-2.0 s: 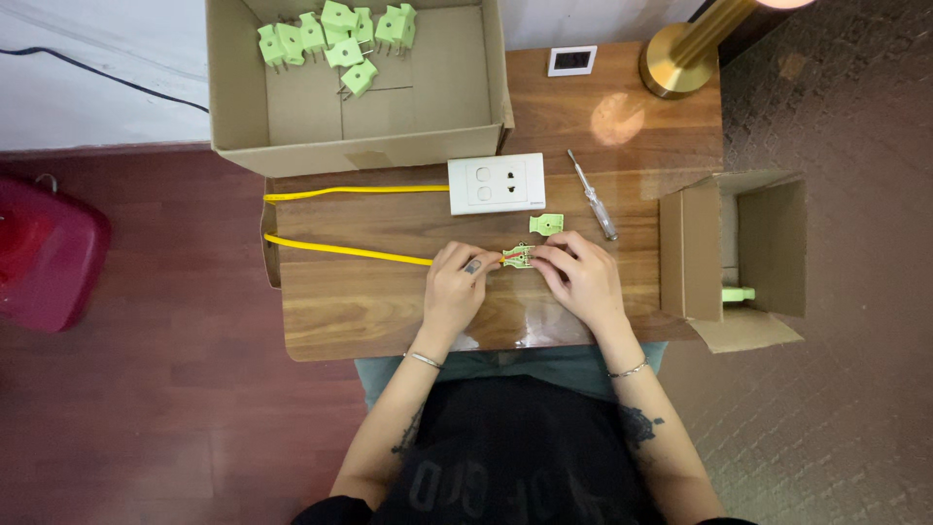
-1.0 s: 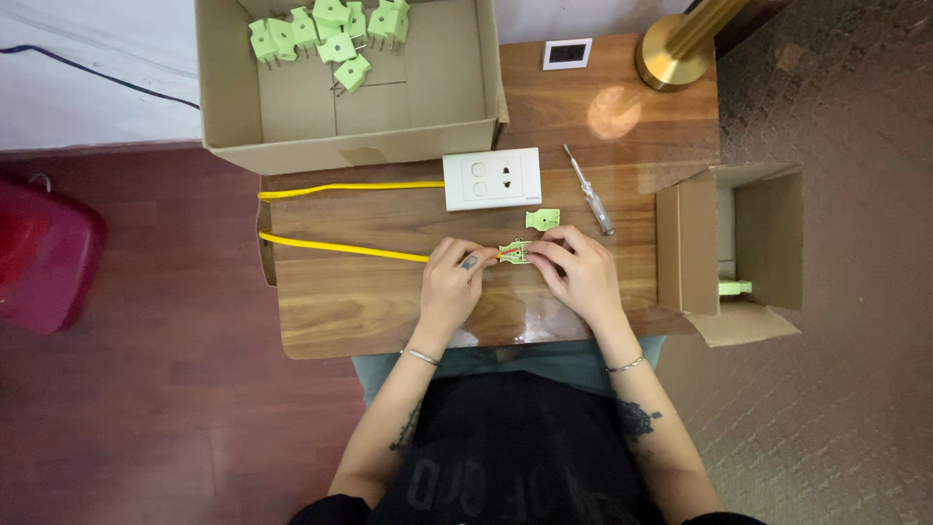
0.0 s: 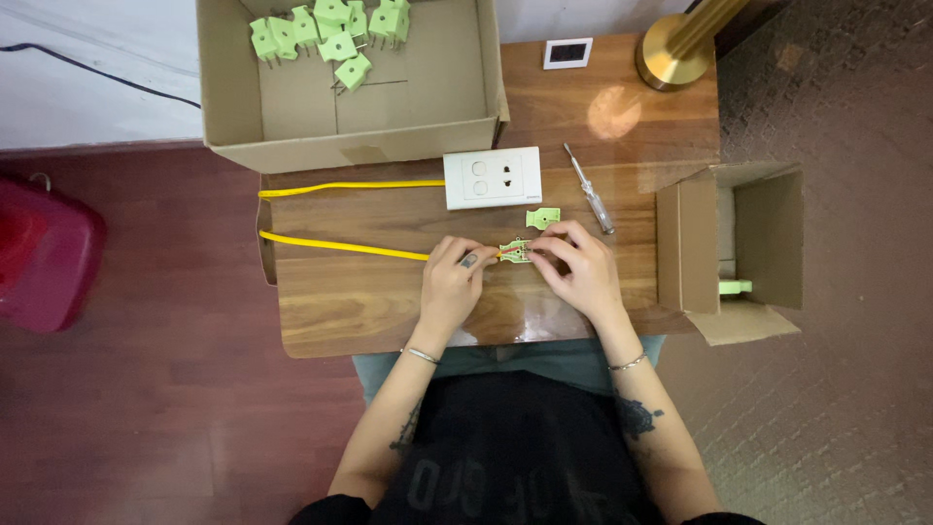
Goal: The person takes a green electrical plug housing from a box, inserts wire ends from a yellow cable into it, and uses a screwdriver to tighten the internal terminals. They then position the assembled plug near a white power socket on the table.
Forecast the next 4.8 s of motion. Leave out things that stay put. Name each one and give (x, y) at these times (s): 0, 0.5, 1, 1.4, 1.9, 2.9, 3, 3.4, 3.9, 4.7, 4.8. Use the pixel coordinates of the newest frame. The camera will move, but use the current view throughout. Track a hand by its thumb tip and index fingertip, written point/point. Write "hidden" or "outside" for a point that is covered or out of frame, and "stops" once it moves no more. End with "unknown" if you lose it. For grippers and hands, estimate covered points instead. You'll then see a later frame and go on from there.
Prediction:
green plug cover: (542, 217) (542, 217) (542, 217) (542, 218) (541, 217) (553, 222) (555, 220) (556, 222) (556, 224) (521, 254) (521, 255)
right hand: (533, 254)/(531, 246) (532, 255)/(531, 247) (557, 234)/(550, 227) (556, 229)/(547, 218) (553, 230)/(546, 218) (564, 229)/(560, 211) (563, 229)/(560, 212) (571, 230)/(568, 213) (553, 237)/(565, 213) (524, 266)/(521, 242) (524, 267)/(522, 243)

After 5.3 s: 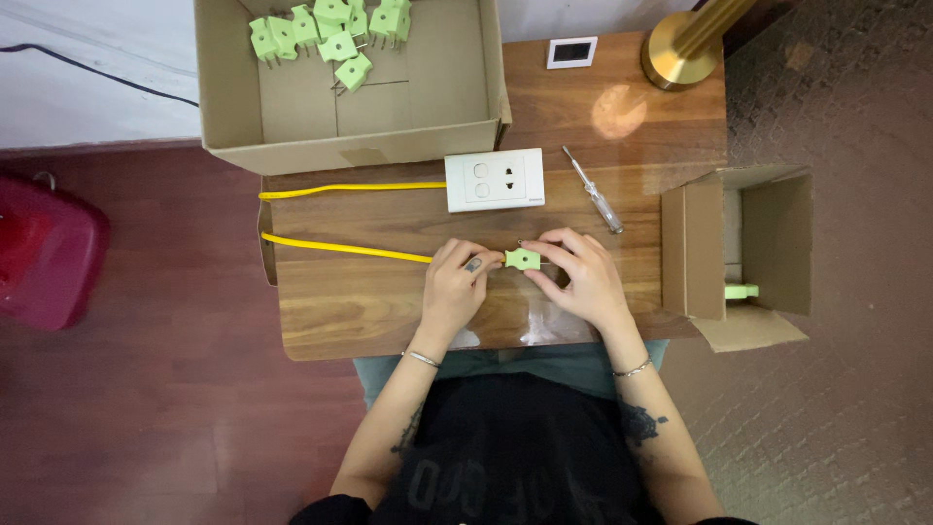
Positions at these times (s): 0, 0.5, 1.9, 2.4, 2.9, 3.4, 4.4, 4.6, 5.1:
left hand: (498, 259)/(501, 261) (500, 260)/(502, 262) (513, 268)/(509, 269) (515, 269)/(512, 270) (515, 275)/(513, 273) (499, 257)/(507, 254) (494, 246)/(493, 238) stops
right hand: (526, 272)/(524, 247) (524, 271)/(523, 249) (530, 268)/(528, 267) (525, 269)/(524, 249) stops

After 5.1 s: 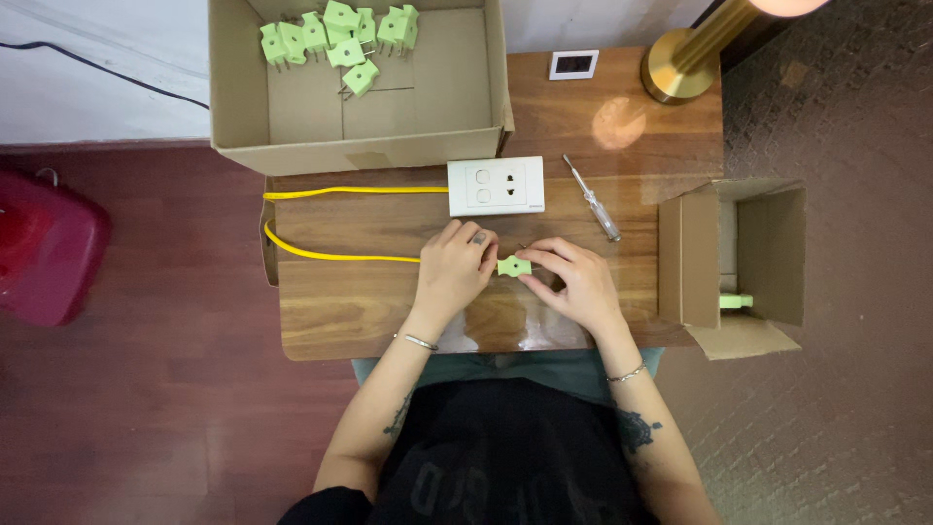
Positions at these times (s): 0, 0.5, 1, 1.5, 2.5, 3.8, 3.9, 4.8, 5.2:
green plug body with metal prongs: (515, 267) (523, 268) (523, 266) (517, 266) (522, 265) (514, 238) stops
green plug cover: (515, 265) (523, 267) (523, 266) (517, 264) (520, 261) (513, 237) stops
left hand: (493, 248)/(490, 245) (511, 275)/(511, 268) (516, 275)/(514, 265) (509, 277)/(516, 269) (516, 279)/(518, 260) (509, 253)/(510, 240) (510, 253)/(510, 240) (513, 259)/(514, 243) (514, 259)/(516, 245)
right hand: (522, 275)/(519, 260) (524, 275)/(523, 260) (524, 275)/(522, 258) (524, 275)/(521, 258) (537, 267)/(537, 239) (535, 247)/(536, 248) (537, 246)/(538, 249) (520, 244)/(529, 246) (519, 246)/(528, 245)

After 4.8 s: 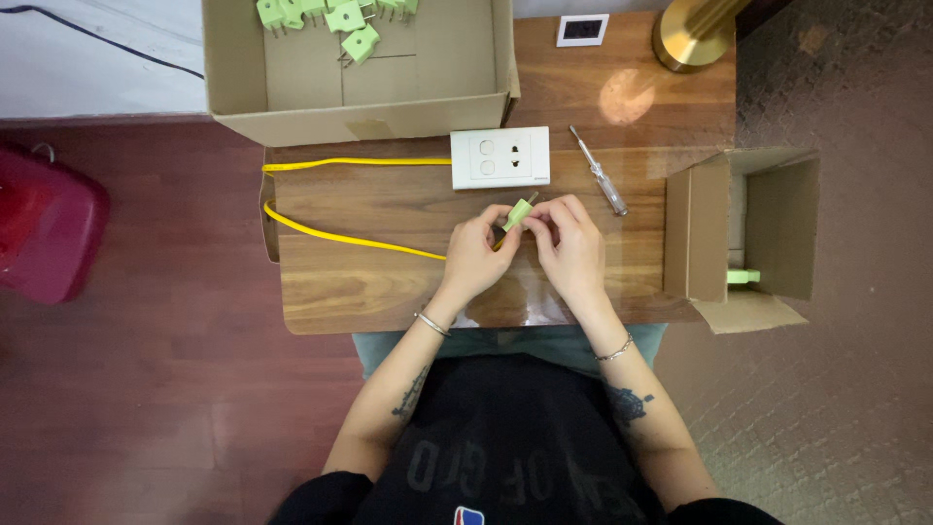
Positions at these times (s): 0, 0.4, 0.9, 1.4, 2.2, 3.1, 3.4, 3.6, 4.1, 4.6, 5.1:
clear-handled screwdriver: (598, 171) (598, 171) (597, 171) (596, 179) (562, 238) (556, 237) stops
right hand: (523, 217)/(533, 219) (523, 219)/(532, 218) (600, 199)/(613, 190) (606, 201)/(616, 197) (580, 258)/(576, 247) (562, 249)/(566, 232) (566, 253)/(567, 232) (563, 249)/(565, 232) (564, 252)/(568, 236) (563, 251)/(573, 227) (553, 254)/(566, 241)

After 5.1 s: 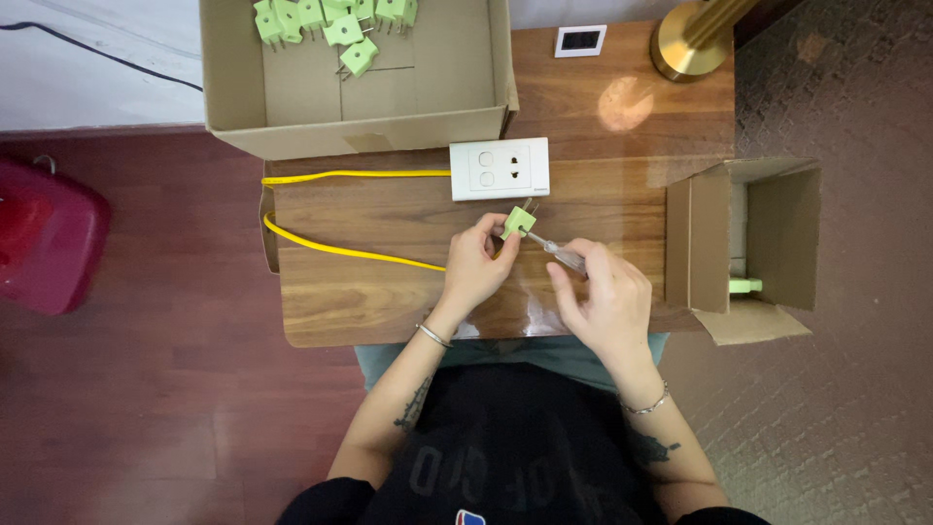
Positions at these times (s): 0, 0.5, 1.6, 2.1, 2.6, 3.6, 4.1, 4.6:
right hand: (555, 266)/(568, 253) (558, 262)/(572, 258) (559, 259)/(576, 260) (555, 256)/(572, 257) (564, 264)/(570, 252) (557, 260)/(564, 252) (556, 249)/(570, 250) (557, 241)/(573, 252)

